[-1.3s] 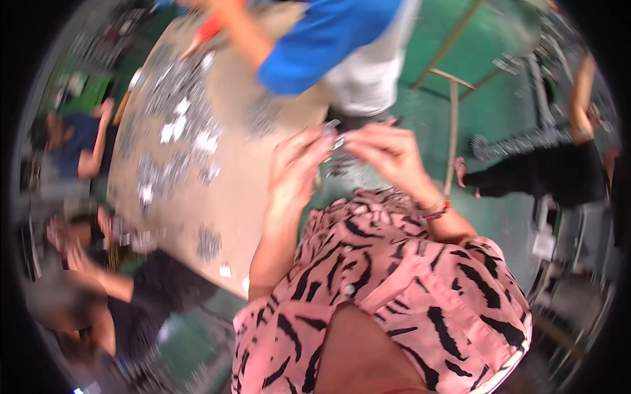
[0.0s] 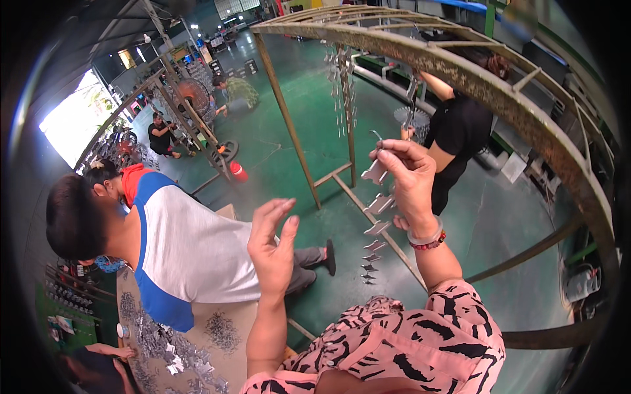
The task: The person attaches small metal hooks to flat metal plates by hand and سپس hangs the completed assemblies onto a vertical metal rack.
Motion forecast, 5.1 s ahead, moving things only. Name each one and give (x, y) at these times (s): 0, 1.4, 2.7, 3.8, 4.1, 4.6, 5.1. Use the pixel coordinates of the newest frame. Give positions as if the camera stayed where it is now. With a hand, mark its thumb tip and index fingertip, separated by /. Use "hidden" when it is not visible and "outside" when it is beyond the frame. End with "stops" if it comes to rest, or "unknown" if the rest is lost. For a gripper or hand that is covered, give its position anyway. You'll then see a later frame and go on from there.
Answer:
left hand: (296, 218)/(292, 204) outside outside outside outside outside outside
right hand: (383, 153)/(381, 143) (344, 148)/(342, 141) outside (230, 386)/(228, 385) (219, 378)/(223, 380) (197, 389)/(201, 391) outside

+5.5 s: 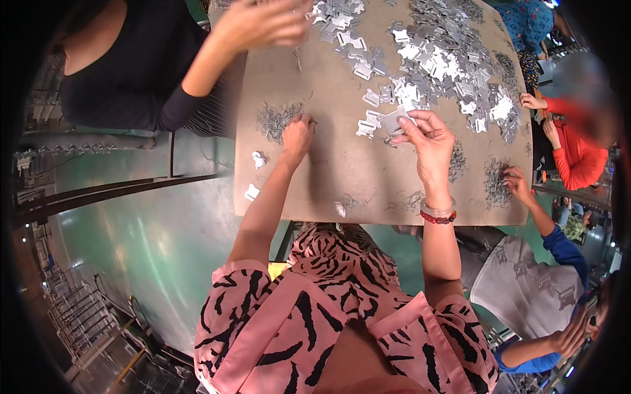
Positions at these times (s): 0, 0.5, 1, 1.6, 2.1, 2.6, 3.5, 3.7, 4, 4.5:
second chain of hooked metal plates: (390, 142) (369, 150) (379, 141) (356, 144) (385, 155) (385, 156) (382, 157) (378, 165) (377, 153) (359, 151)
flat silver metal plate: (394, 121) (377, 134) (381, 132) (359, 139) hidden hidden hidden hidden hidden hidden
flat silver metal plate: hidden hidden hidden (371, 117) (400, 111) (401, 128) (392, 129) (391, 134) (383, 139) (366, 138)
left hand: (314, 123)/(310, 121) (373, 125)/(373, 124) (375, 119)/(378, 118) (347, 138)/(348, 132) (388, 146)/(385, 143) (352, 127)/(354, 121) (391, 116)/(391, 109) (391, 119)/(389, 113) (373, 125)/(372, 117) (351, 125)/(348, 118)
right hand: (403, 120)/(406, 114) (385, 135)/(388, 128) (400, 135)/(394, 126) (367, 121)/(369, 122) (402, 128)/(410, 117) (416, 131)/(420, 129) (406, 134)/(411, 128) (405, 142)/(411, 134) (411, 120)/(411, 106) (371, 109)/(376, 108)

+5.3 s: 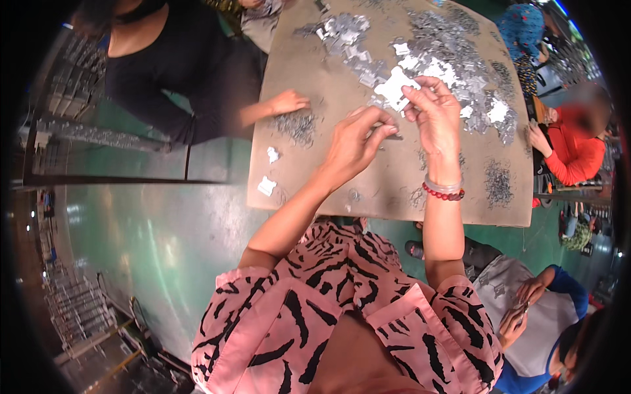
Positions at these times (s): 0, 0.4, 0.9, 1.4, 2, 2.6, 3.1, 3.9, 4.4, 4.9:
second chain of hooked metal plates: (388, 138) (388, 126) (378, 122) (371, 120) (374, 95) (371, 124) (400, 135) (375, 118) (375, 96) (360, 103)
flat silver metal plate: (396, 89) (411, 95) (400, 89) (384, 92) (378, 91) hidden hidden hidden hidden hidden
flat silver metal plate: hidden hidden hidden hidden hidden (394, 74) (426, 66) (432, 57) (400, 40) (372, 47)
left hand: (390, 129)/(385, 125) (342, 135)/(342, 126) (322, 106)/(322, 103) (377, 73)/(379, 71) (359, 78)/(353, 74) (368, 106)/(361, 99) (410, 113)/(404, 109) (306, 137)/(308, 135) (310, 55)/(311, 48) (364, 9)/(371, 12)
right hand: (409, 90)/(417, 82) (422, 99)/(436, 92) (409, 93)/(421, 89) (398, 98)/(410, 94) (423, 89)/(419, 87) (396, 81)/(400, 75) (431, 77)/(433, 58) (440, 65)/(448, 47) (414, 43)/(416, 32) (388, 55)/(393, 41)

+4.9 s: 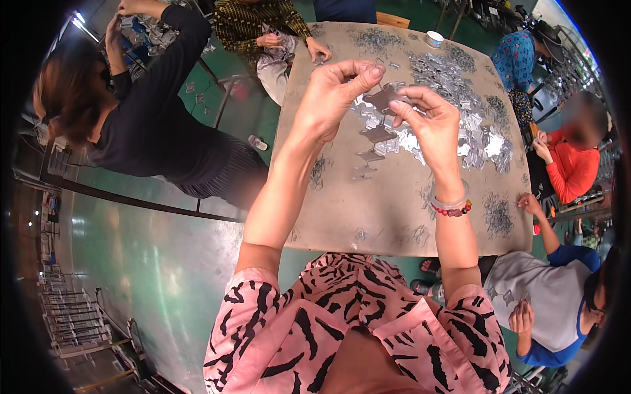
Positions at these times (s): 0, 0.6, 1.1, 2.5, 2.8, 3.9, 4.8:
second chain of hooked metal plates: (375, 140) (384, 127) (375, 139) hidden (473, 271) (459, 308) hidden
flat silver metal plate: (383, 98) (388, 114) (384, 120) hidden hidden hidden hidden
left hand: (378, 72)/(381, 72) (364, 93)/(356, 93) (365, 101)/(356, 100) (334, 153)/(330, 150) (316, 194)/(317, 193) (464, 302)/(466, 299) (394, 296)/(395, 296)
right hand: (393, 104)/(396, 93) (401, 142)/(400, 137) (392, 141)/(394, 141) unknown

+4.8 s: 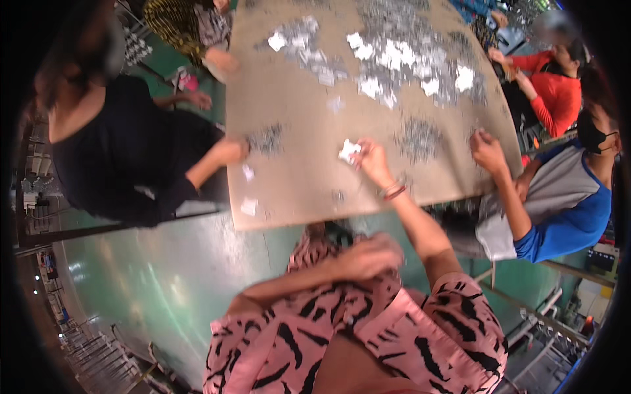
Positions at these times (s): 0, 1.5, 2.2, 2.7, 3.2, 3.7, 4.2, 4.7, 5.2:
second chain of hooked metal plates: hidden (396, 231) (382, 230) (391, 235) (414, 254) (386, 243) (362, 233) (380, 239) (399, 246)
flat silver metal plate: (349, 151) (410, 203) (408, 230) (416, 230) (437, 244) hidden hidden hidden hidden
flat silver metal plate: hidden hidden hidden hidden hidden hidden hidden (372, 162) (410, 207)
left hand: (391, 262)/(392, 262) (394, 227)/(393, 223) (290, 146)/(290, 142) (337, 150)/(339, 148) (439, 230)/(441, 225) (431, 270)/(434, 268) (393, 275)/(402, 264) (381, 247)/(383, 246) (399, 241)/(401, 237)
right hand: (352, 158)/(357, 149) (416, 206)/(423, 196) (414, 236)/(427, 230) (420, 235)/(431, 234) (438, 243)/(446, 241) (449, 201)/(443, 191) (333, 98)/(339, 97) (376, 161)/(380, 155) (416, 209)/(421, 202)

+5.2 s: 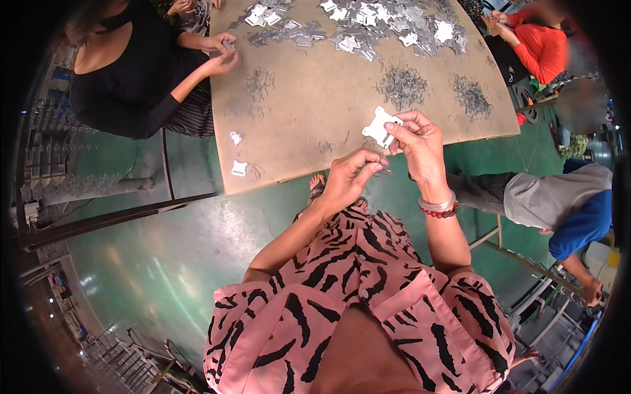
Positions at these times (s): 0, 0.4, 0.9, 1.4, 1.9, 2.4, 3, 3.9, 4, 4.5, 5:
second chain of hooked metal plates: (381, 171) (386, 176) (350, 174) (375, 172) (437, 197) (429, 201) (448, 186) (502, 243) (512, 256) (527, 314) (520, 349)
flat silver metal plate: (383, 126) (381, 154) (380, 179) (399, 166) (452, 187) hidden hidden hidden hidden hidden hidden
left hand: (380, 165)/(381, 163) (376, 180)/(375, 170) (267, 111)/(268, 107) (375, 124)/(376, 123) (454, 169)/(455, 168) (296, 136)/(291, 135) (301, 113)/(303, 112) (531, 222)/(531, 217) (537, 243)/(538, 238) (546, 329)/(551, 325) (550, 275)/(551, 276)
right hand: (389, 127)/(394, 121) (388, 158)/(396, 150) (383, 184)/(395, 176) (405, 171)/(407, 159) (453, 194)/(466, 174) (499, 212)/(508, 200) (503, 194)/(514, 184) (516, 234)/(529, 229) (521, 250)/(534, 247) (542, 326)/(548, 328) (543, 376)/(545, 376)

